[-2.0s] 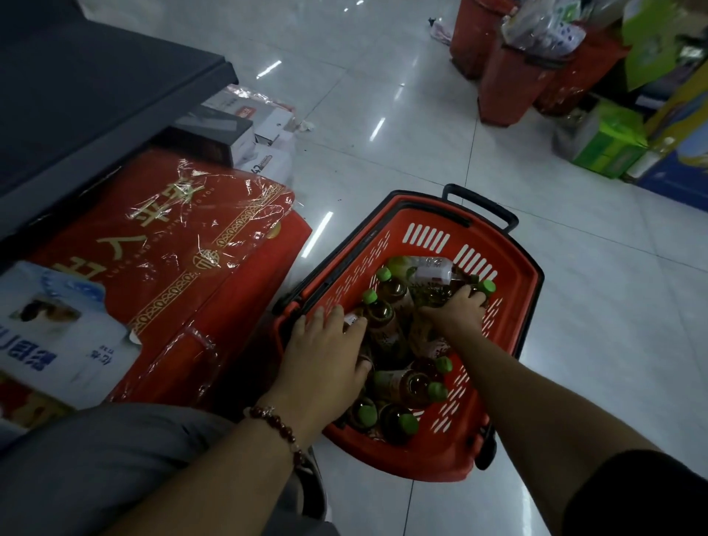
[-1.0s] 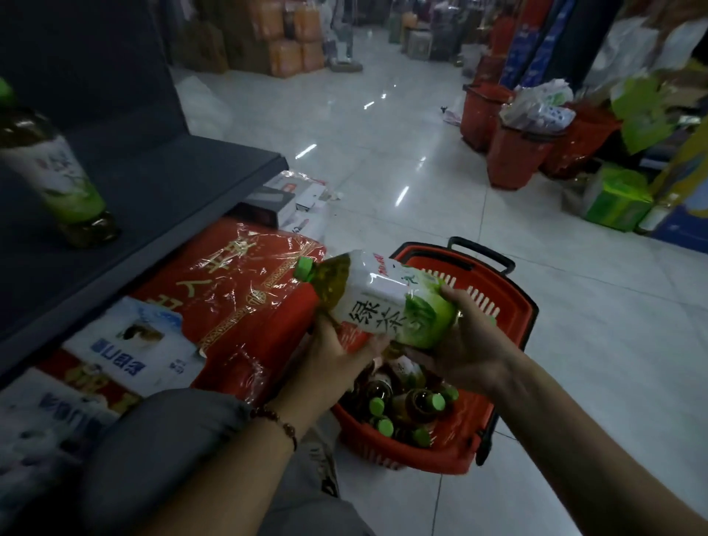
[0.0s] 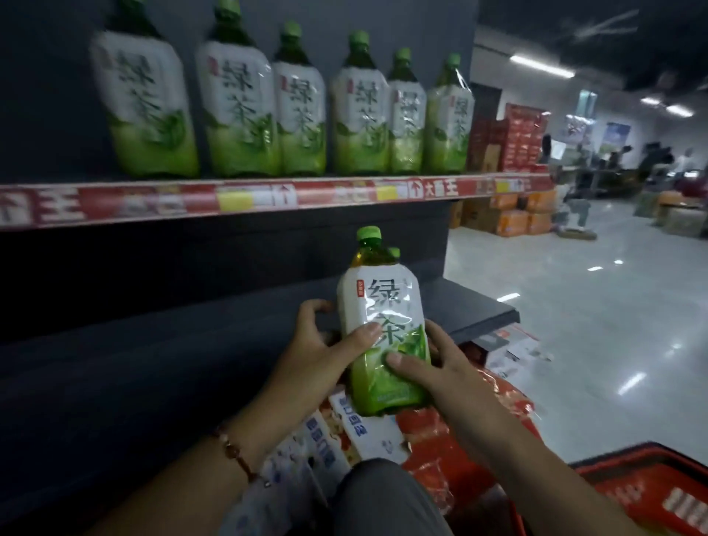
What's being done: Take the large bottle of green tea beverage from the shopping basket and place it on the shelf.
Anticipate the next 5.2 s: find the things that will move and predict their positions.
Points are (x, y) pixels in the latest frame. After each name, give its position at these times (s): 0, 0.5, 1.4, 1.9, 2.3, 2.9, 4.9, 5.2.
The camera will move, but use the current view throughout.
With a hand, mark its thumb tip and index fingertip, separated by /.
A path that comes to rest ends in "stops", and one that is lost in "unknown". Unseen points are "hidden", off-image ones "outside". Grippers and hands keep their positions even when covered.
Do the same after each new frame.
large green tea bottle: (382, 326) (89, 109) (26, 83) stops
large green tea bottle: outside outside outside outside outside outside (537, 384) (427, 315)
left hand: (377, 327)/(346, 303) (89, 181)/(38, 50) (33, 144)/outside (225, 279)/(216, 232) (544, 453)/(529, 387) outside/(647, 493) (553, 441)/(523, 358) (447, 359)/(422, 313)
right hand: (386, 360)/(395, 317) (93, 152)/(110, 115) (24, 132)/(55, 113) (255, 272)/(248, 207) (570, 476)/(576, 412) outside (622, 369)/(556, 403) (451, 358)/(437, 319)

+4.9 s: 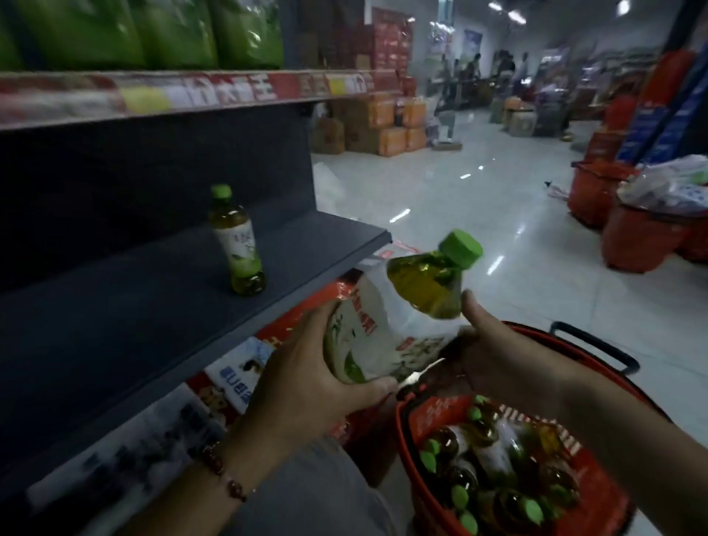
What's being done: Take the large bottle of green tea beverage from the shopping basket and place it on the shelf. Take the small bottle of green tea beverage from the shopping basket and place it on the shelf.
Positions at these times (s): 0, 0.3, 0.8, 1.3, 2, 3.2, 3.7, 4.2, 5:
large green tea bottle: (396, 315) (216, 277) hidden hidden hidden hidden hidden hidden hidden
small green tea bottle: hidden hidden hidden hidden hidden hidden (494, 497) (512, 486) (309, 297)
left hand: (398, 388)/(364, 300) (215, 353)/(193, 282) unknown
right hand: (460, 289)/(406, 338) (229, 347)/(239, 280) unknown

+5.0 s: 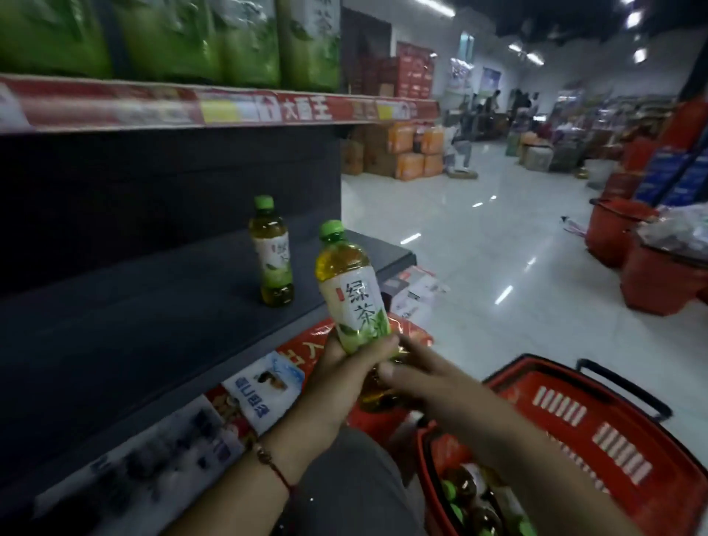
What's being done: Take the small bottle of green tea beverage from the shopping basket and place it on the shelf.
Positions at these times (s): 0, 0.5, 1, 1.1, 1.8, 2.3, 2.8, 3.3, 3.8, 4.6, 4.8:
small green tea bottle: (356, 312) (223, 324) (345, 249) (356, 238) (367, 223) stops
small green tea bottle: hidden hidden hidden hidden hidden hidden hidden (534, 476) (475, 379) (353, 256) (343, 230)
left hand: (396, 341)/(385, 321) (250, 347)/(236, 331) (364, 267)/(347, 248) (372, 257)/(358, 240) (376, 254)/(362, 238) (493, 439)/(488, 393) (493, 472)/(492, 427) (507, 482)/(509, 428) (490, 432)/(486, 387) (379, 275)/(350, 258) (361, 253)/(337, 235)
right hand: (375, 363)/(376, 326) (233, 390)/(223, 353) (348, 285)/(345, 267) (360, 272)/(355, 255) (371, 261)/(383, 241) (490, 450)/(494, 403) (517, 533)/(521, 516) (535, 446)/(546, 446) (480, 329)/(478, 330) (361, 289)/(364, 266) (349, 269)/(348, 252)

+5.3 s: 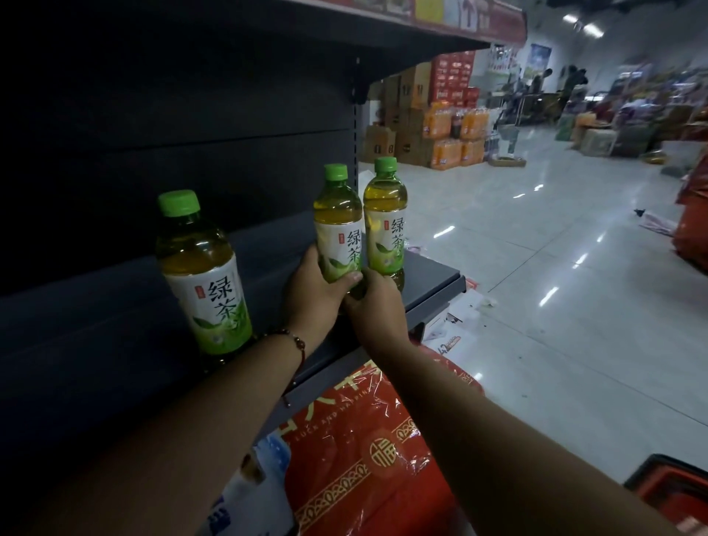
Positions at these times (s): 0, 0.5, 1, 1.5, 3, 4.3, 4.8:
small green tea bottle: hidden hidden hidden hidden outside (319, 376) (291, 275)
left hand: (360, 274)/(334, 245) (380, 341)/(357, 295) outside outside outside (348, 452)/(323, 383) (333, 333)/(277, 288)
right hand: (340, 284)/(349, 277) (395, 383)/(398, 324) outside outside outside/(691, 489) (340, 478)/(349, 394) (297, 358)/(318, 319)

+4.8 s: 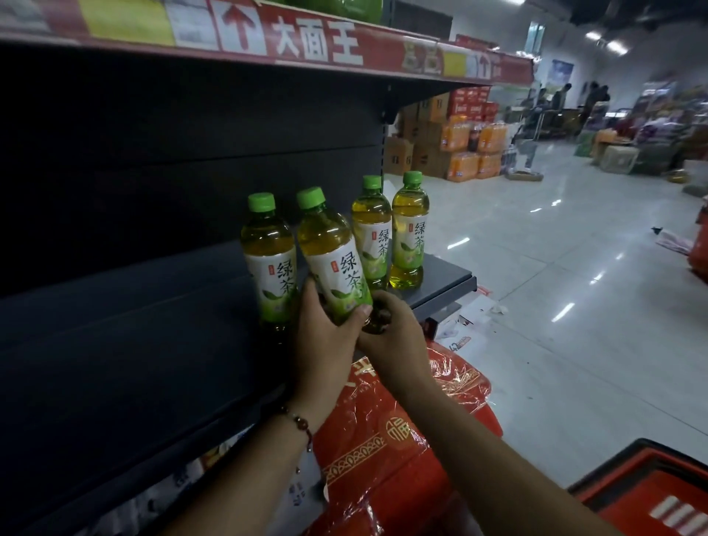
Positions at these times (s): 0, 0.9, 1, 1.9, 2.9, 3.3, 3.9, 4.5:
small green tea bottle: hidden hidden hidden hidden outside outside (531, 531) (241, 407)
left hand: (369, 307)/(326, 271) (350, 294)/(315, 256) (361, 308)/(331, 265) outside outside outside (550, 519)/(549, 493) (305, 458)/(287, 409)
right hand: (340, 325)/(356, 297) (337, 303)/(343, 288) (350, 322)/(355, 293) outside outside outside outside (270, 504)/(279, 431)

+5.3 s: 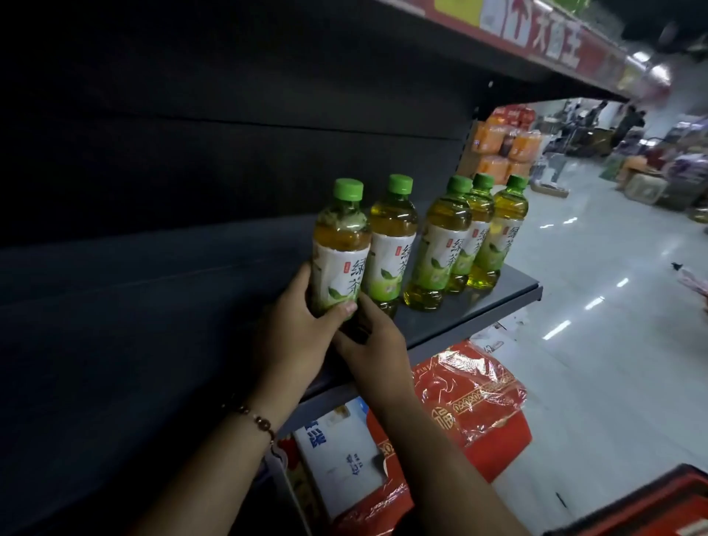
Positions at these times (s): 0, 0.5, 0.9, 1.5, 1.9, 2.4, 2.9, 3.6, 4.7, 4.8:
small green tea bottle: outside outside outside outside outside outside outside outside (423, 403) (353, 372)
left hand: (356, 302)/(328, 259) (357, 296)/(324, 251) (392, 366)/(382, 336) outside outside outside outside outside (420, 414)/(399, 372) (373, 395)/(353, 355)
right hand: (326, 322)/(338, 288) (339, 329)/(356, 284) (424, 379)/(432, 319) outside outside outside outside outside (400, 465)/(402, 380) (345, 443)/(351, 353)

